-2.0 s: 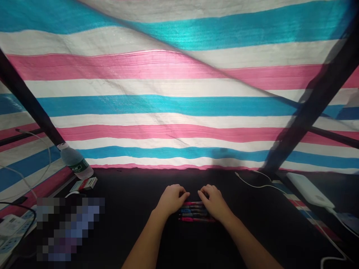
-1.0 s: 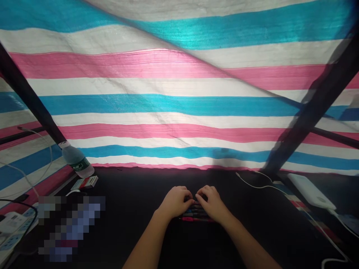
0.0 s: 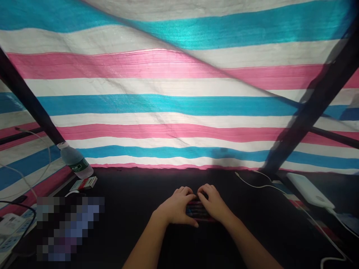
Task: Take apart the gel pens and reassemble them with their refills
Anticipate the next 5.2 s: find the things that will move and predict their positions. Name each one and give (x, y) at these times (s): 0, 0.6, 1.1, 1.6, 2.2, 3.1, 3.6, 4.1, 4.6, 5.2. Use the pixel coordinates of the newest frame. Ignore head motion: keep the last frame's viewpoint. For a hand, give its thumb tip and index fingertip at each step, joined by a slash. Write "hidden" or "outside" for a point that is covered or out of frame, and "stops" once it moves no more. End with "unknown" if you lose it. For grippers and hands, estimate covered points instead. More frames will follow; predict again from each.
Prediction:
pink gel pen: (201, 220) (195, 217) (192, 187) (192, 190) (192, 186) (191, 186) (190, 187) (190, 188) (190, 192) (190, 191)
dark teal gel pen: (197, 215) (198, 213) (192, 184) (192, 187) (192, 184) stops
red gel pen: (195, 203) (193, 188) (192, 176) (192, 180) (193, 178) stops
bunch of gel pens: (196, 209) (197, 208) (191, 181) (192, 183) (193, 181) stops
left hand: (200, 228)/(200, 201) (194, 222)/(193, 200) (186, 190)/(188, 180) (187, 193)/(193, 180) (191, 187)/(192, 176) (171, 177)/(175, 176) (179, 185)/(182, 184) (180, 190)/(179, 187) (183, 193)/(184, 192) (183, 184)/(183, 193)
right hand: (200, 193)/(198, 197) (200, 221)/(190, 198) (198, 192)/(193, 180) (196, 190)/(195, 178) (197, 190)/(196, 178) (207, 181)/(204, 176) (203, 187)/(201, 185) (200, 188)/(200, 187) (197, 194)/(196, 193) (196, 191)/(195, 200)

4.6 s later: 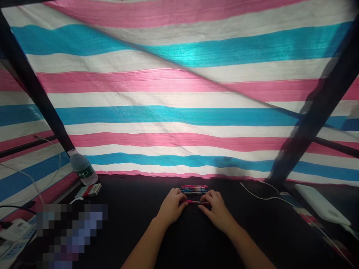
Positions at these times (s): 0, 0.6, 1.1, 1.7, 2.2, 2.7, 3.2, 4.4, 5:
pink gel pen: (194, 202) (194, 201) (194, 200) (195, 202) (195, 202) (195, 200) (184, 188) (194, 199) (191, 194)
left hand: (187, 203)/(188, 201) (187, 193)/(187, 202) (189, 197)/(189, 198) (191, 199)/(190, 203) (190, 202)/(193, 200) (189, 200)/(195, 198) (186, 190)/(187, 193) (198, 198)/(198, 200) (191, 191)/(192, 193)
right hand: (201, 205)/(200, 203) (200, 201)/(199, 211) (200, 202)/(199, 208) (199, 203)/(197, 209) (199, 203)/(197, 209) (200, 201)/(198, 206) (206, 194)/(201, 197) (212, 190)/(208, 194) (204, 194)/(201, 197)

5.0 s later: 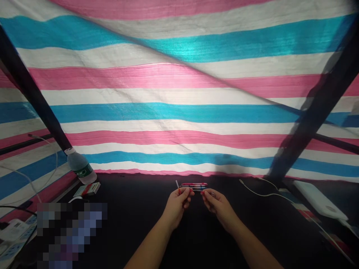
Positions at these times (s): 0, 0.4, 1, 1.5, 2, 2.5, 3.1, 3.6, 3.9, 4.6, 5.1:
pink gel pen: (191, 192) (192, 193) (197, 196) (197, 195) (191, 191) (192, 194) (192, 191) (195, 195) (192, 195) (185, 189) (185, 191)
left hand: (191, 188)/(192, 191) (192, 189)/(192, 192) (197, 195)/(197, 196) (196, 195)/(196, 196) (194, 191)/(193, 191) (195, 194)/(195, 194) (192, 198)/(196, 185) (196, 201)/(193, 197) (197, 199)/(193, 191) (183, 186)/(183, 182) (186, 190)/(183, 185)
right hand: (204, 192)/(201, 195) (203, 192)/(202, 198) (200, 195)/(200, 201) (207, 189)/(203, 196) (214, 183)/(209, 188) (206, 189)/(202, 193) (203, 194)/(202, 193) unknown

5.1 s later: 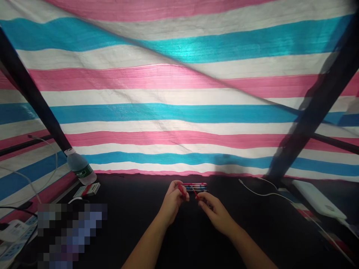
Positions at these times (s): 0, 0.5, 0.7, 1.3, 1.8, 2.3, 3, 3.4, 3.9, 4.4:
pink gel pen: (185, 191) (190, 195) (190, 195) (183, 187) (184, 188) (187, 192) (190, 192) (190, 191) (194, 196) (198, 202)
left hand: (185, 190)/(183, 185) (193, 191)/(191, 193) (195, 194)/(194, 194) (187, 186)/(187, 183) (189, 188)/(189, 186) (192, 191)/(193, 189) (193, 194)/(193, 188) (192, 193)/(192, 188) (192, 199)/(195, 195) (193, 202)/(199, 200)
right hand: (200, 202)/(196, 200) (199, 202)/(198, 207) (197, 204)/(198, 208) (199, 199)/(195, 199) (198, 201)/(194, 201) (197, 202)/(193, 200) (201, 196)/(197, 194) (201, 196)/(197, 196) (200, 199)/(199, 198) (204, 194)/(200, 196)

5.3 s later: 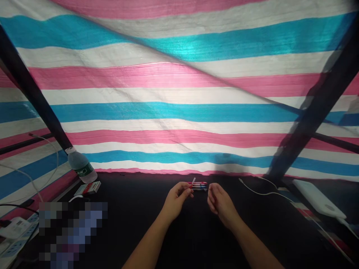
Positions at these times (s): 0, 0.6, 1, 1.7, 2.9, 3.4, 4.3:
pink gel pen: (190, 186) (194, 187) (194, 188) (197, 197) (198, 199) (196, 197) (197, 193)
left hand: (192, 190)/(191, 189) (188, 188)/(190, 186) (187, 189)/(192, 188) (194, 198)/(198, 196) (195, 200)/(199, 199) (194, 199)/(198, 197) (195, 198)/(197, 194)
right hand: (212, 183)/(209, 190) (207, 190)/(205, 188) (205, 191)/(203, 190) (201, 194)/(201, 205) (201, 195)/(203, 206) (199, 198)/(198, 200) (205, 191)/(201, 191)

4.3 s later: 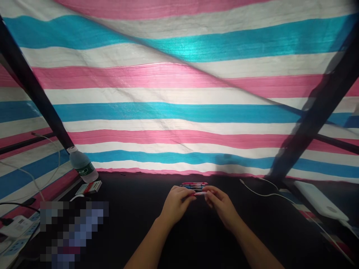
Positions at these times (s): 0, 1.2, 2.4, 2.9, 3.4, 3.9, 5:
pink gel pen: (198, 194) (220, 195) (204, 237) (202, 234) stops
left hand: (196, 198)/(198, 194) (197, 209)/(198, 208) (197, 237)/(196, 230) (197, 240)/(198, 234) (197, 238)/(200, 234) (201, 229)/(201, 224) (189, 194)/(192, 197)
right hand: (207, 192)/(202, 192) (239, 182)/(241, 194) (218, 186)/(218, 193) (206, 196)/(202, 190) (204, 197)/(203, 197) (207, 189)/(207, 193) (209, 188)/(208, 192)

